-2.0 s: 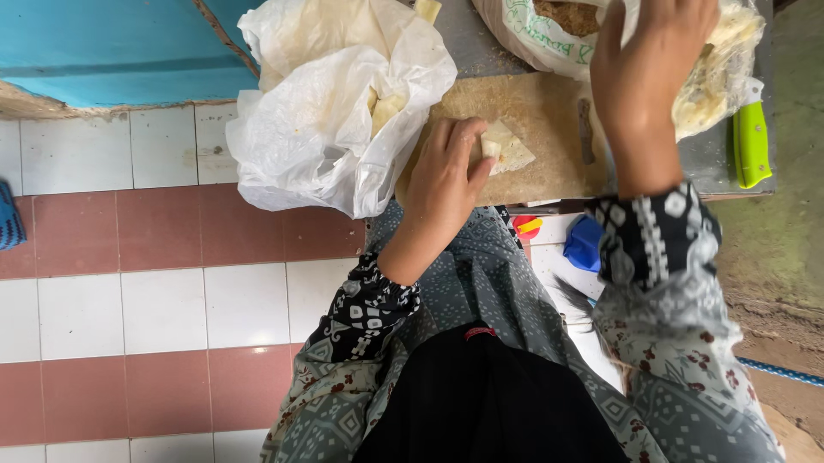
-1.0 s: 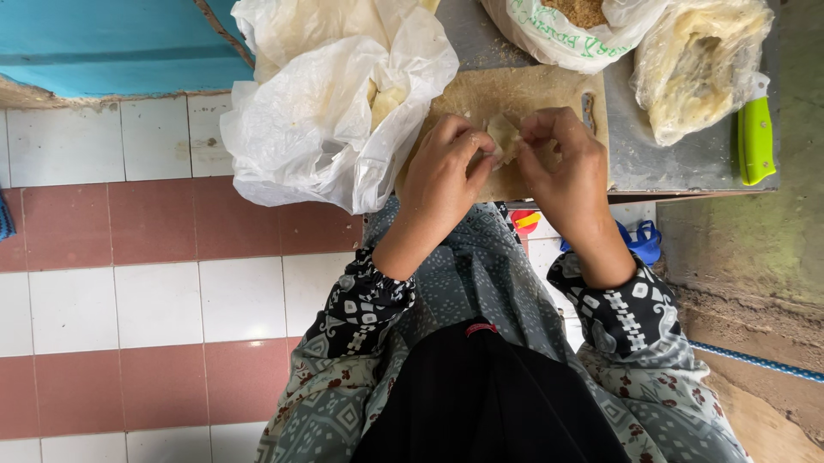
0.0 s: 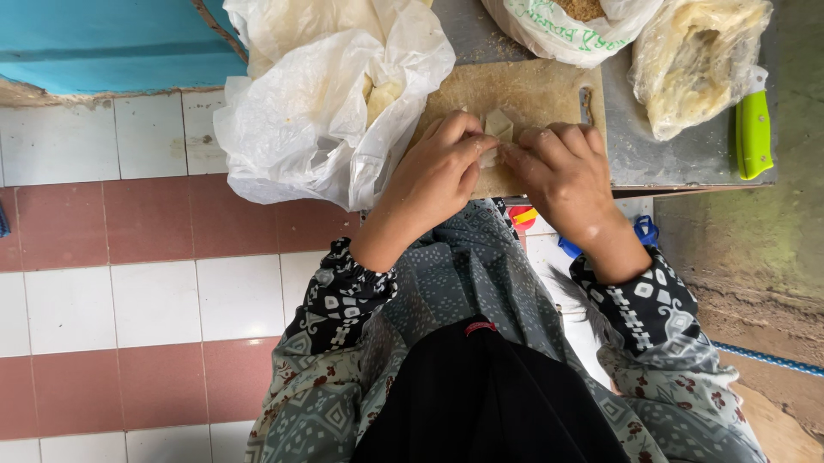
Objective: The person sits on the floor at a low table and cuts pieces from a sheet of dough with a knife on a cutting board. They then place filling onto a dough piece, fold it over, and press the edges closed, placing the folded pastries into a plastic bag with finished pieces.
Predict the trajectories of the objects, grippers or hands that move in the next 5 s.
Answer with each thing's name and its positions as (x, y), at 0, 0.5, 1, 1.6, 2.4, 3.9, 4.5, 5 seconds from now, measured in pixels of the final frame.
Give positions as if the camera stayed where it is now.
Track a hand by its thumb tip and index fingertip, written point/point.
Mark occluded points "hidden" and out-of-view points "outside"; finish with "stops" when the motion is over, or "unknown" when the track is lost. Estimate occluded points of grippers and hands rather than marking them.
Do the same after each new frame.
small filled dough wrapper: (497, 139) (504, 132) (498, 139) (501, 134) (495, 121) hidden hidden hidden
white plastic bag of dough sheets: (332, 96) (332, 96) (332, 96) (332, 96) (332, 96) (323, 67) (311, 53) (327, 60)
left hand: (477, 163)/(491, 143) (499, 143)/(495, 141) (494, 150)/(489, 139) (490, 134)/(488, 130) (493, 133)/(500, 94) (312, 117)/(300, 95) (283, 65)/outside (244, 57)/(207, 13)
right hand: (517, 167)/(509, 150) (515, 145)/(522, 141) (505, 138)/(516, 131) (516, 129)/(524, 125) (504, 135)/(513, 110) unknown

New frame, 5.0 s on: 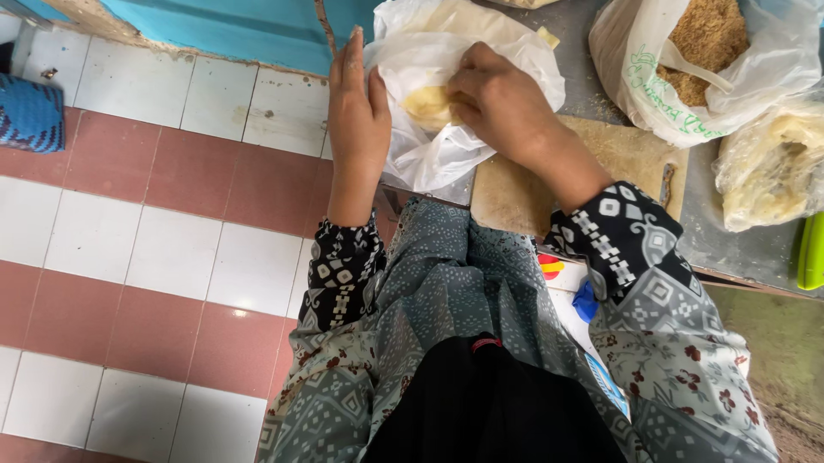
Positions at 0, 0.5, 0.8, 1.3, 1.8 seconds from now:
white plastic bag of dough sheets: (448, 90) (453, 94) (465, 90) (462, 103) (487, 94)
left hand: (381, 70)/(366, 26) (483, 130)/(478, 108) (455, 89)/(465, 25) (367, 165)/(390, 143) (449, 64)/outside
right hand: (460, 110)/(453, 90) (519, 191)/(498, 168) (517, 198)/(520, 160) (460, 192)/(441, 164) (435, 120)/(428, 84)

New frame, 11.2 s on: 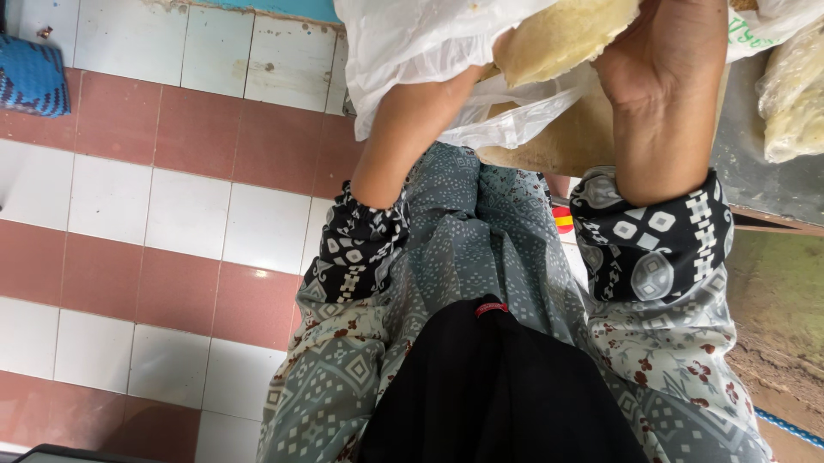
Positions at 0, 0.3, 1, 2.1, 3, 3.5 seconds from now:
white plastic bag of dough sheets: (438, 45) (432, 51) (522, 70) hidden (396, 44) (396, 44)
stack of round dough sheets: (566, 32) (563, 59) (748, 214) (601, 125) (585, 130) (601, 113)
left hand: (491, 50)/(479, 22) (437, 23)/(425, 8) (468, 41)/(466, 42) unknown

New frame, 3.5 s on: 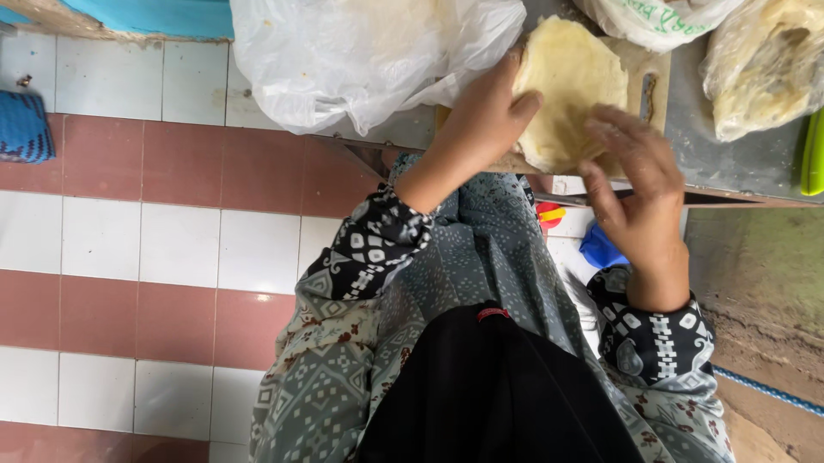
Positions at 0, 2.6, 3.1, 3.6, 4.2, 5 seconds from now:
stack of round dough sheets: (570, 94) (552, 107) stops
torn thin dough sheet: hidden (464, 18) (492, 24) (479, 37) (517, 29) (533, 26)
left hand: (540, 87)/(526, 40) (444, 39)/outside (493, 38)/(484, 31) outside/(485, 1) (467, 5)/(465, 7) (492, 18)/outside

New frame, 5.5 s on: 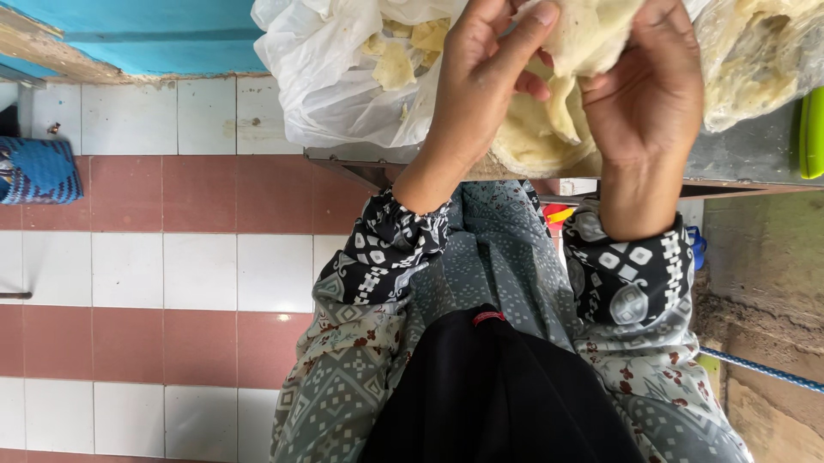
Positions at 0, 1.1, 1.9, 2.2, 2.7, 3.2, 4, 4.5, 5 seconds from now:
torn thin dough sheet: (586, 36) (556, 87) (537, 91) (541, 102) (546, 93) (550, 86) (550, 95) (542, 102) (545, 94)
left hand: (545, 16)/(554, 9) (505, 94)/(501, 57) (517, 125)/(514, 109) (524, 155)/(527, 135) (529, 140)/(524, 128) (533, 122)/(529, 115) (496, 144)/(504, 122) (516, 116)/(489, 54) (502, 91)/(501, 73)
right hand: (650, 5)/(635, 18) (545, 150)/(548, 128) (546, 101)/(543, 84) (517, 71)/(513, 59) (568, 93)/(570, 82) (577, 141)/(578, 122) (605, 123)/(605, 108) (536, 61)/(532, 55) (578, 42)/(582, 32)

